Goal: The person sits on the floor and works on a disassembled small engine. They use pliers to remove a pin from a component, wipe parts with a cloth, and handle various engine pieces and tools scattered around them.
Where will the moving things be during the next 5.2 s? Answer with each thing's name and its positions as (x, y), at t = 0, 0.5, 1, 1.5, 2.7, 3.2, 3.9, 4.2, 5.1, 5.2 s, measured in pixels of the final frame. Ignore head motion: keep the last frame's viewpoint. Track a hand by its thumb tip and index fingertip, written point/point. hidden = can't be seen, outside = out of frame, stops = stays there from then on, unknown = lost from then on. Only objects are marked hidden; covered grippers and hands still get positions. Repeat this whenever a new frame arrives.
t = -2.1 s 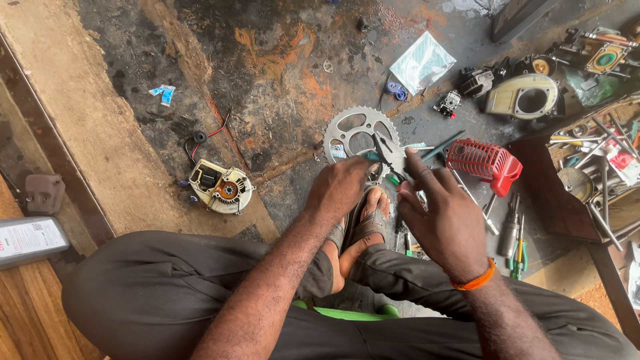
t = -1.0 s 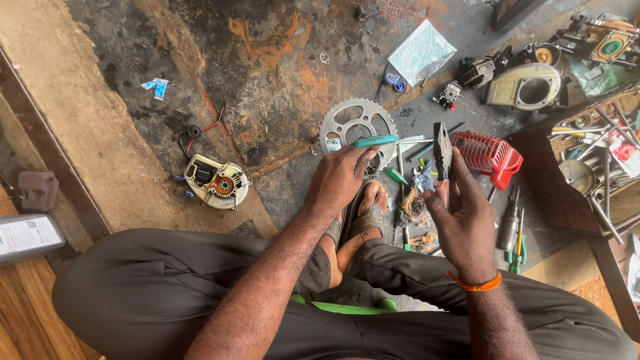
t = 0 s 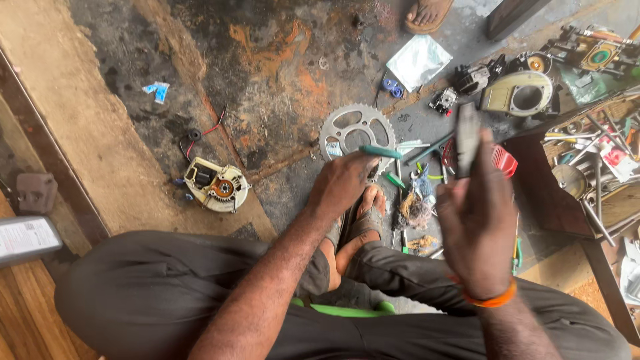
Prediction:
combination pliers: (464, 160) (447, 167) (410, 165) (410, 160) (446, 173) (448, 168) (468, 158) (431, 161) (406, 165) (395, 169)
teal T-handle wrench: (378, 152) (377, 150) (381, 153) (379, 151) (371, 149) (374, 150) (376, 152) (373, 152) (367, 153) (360, 155)
right hand: (440, 189)/(476, 138) (432, 193)/(462, 145) (418, 186)/(436, 143) (412, 184)/(429, 141) (431, 199)/(459, 153) (435, 196)/(465, 144) (435, 181)/(479, 133) (421, 190)/(447, 136) (407, 186)/(424, 140) (397, 194)/(408, 145)

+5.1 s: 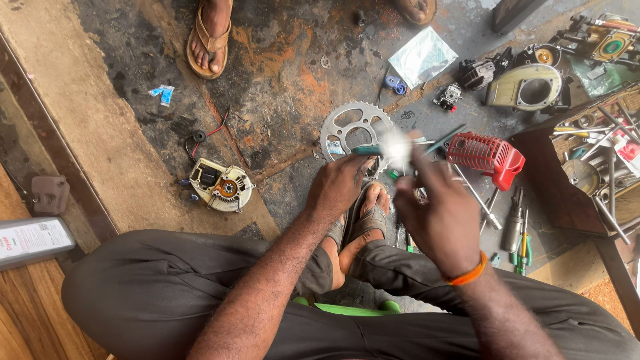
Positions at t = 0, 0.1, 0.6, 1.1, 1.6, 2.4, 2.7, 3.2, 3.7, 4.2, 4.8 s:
combination pliers: (403, 162) (394, 167) (410, 161) (398, 163) (450, 158) (416, 163) (423, 160) (424, 171) (453, 156) (444, 173) (442, 191)
teal T-handle wrench: (368, 151) (362, 153) (377, 154) (370, 156) (365, 143) (373, 148) (369, 146) (375, 152) (341, 124) (442, 146) (426, 176)
small metal crankcase half: (371, 168) (371, 168) (371, 168) (371, 168) (371, 168) (371, 168) (371, 168) (371, 168) (371, 168) (371, 168) (382, 156)
left hand: (365, 165)/(368, 154) (363, 167)/(367, 153) (360, 169)/(368, 155) (360, 169)/(368, 155) (359, 162)/(362, 149) (359, 163)/(363, 147) (364, 165)/(364, 155) (361, 168)/(366, 153) (359, 148)/(359, 136) (403, 182)/(383, 152) (365, 139)/(370, 136)
right hand: (405, 183)/(421, 137) (396, 192)/(406, 142) (406, 187)/(422, 135) (399, 187)/(410, 139) (433, 184)/(464, 134) (408, 188)/(433, 137) (408, 186)/(435, 135) (402, 184)/(428, 141) (429, 182)/(442, 145) (424, 184)/(433, 180) (428, 195)/(446, 181)

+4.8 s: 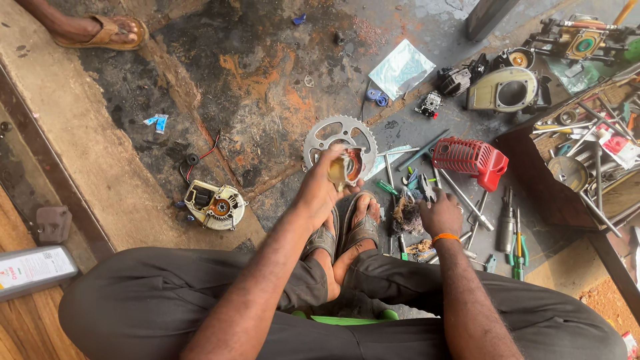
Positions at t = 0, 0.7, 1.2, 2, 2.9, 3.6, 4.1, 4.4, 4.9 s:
small metal crankcase half: (345, 167) (344, 182) (355, 188) (331, 158) stops
small thin metal pin: hidden hidden hidden hidden hidden hidden hidden (364, 196) (377, 184)
left hand: (342, 151)/(350, 148) (330, 151)/(373, 170) (343, 168)/(378, 174) (355, 168)/(334, 146) (292, 153)/(285, 160) (354, 176)/(346, 160) (367, 211)/(371, 197) (352, 204)/(349, 202) (325, 163)/(315, 170)
right hand: (417, 201)/(434, 186) (407, 195)/(411, 186) (387, 201)/(388, 172) (391, 186)/(387, 179) (386, 203)/(389, 196) (399, 191)/(397, 176) (389, 198)/(381, 200) (374, 197)/(367, 201) (390, 183)/(383, 187)

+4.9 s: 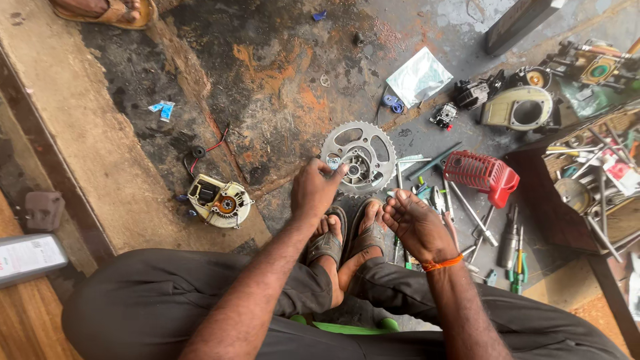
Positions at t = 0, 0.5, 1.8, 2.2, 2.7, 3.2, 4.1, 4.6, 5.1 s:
small metal crankcase half: (354, 168) (374, 180) (412, 188) (409, 200) (404, 205) (398, 201) (404, 201) stops
small thin metal pin: (392, 194) (411, 190) (423, 202) (419, 202) (416, 202) (408, 204) (422, 201) stops
left hand: (340, 168)/(328, 174) (366, 182)/(353, 169) (405, 204)/(400, 186) (392, 193)/(401, 193) (392, 196)/(394, 203) (396, 198)/(390, 198) (384, 190)/(394, 199) (390, 194)/(398, 198) (394, 194)/(393, 195)
right hand: (406, 194)/(399, 197) (425, 193)/(415, 190) (420, 208)/(427, 197) (415, 208)/(419, 197) (415, 205)/(419, 196) (411, 208)/(415, 200) (422, 210)/(430, 199) (413, 210)/(421, 201) (418, 208)/(423, 199)

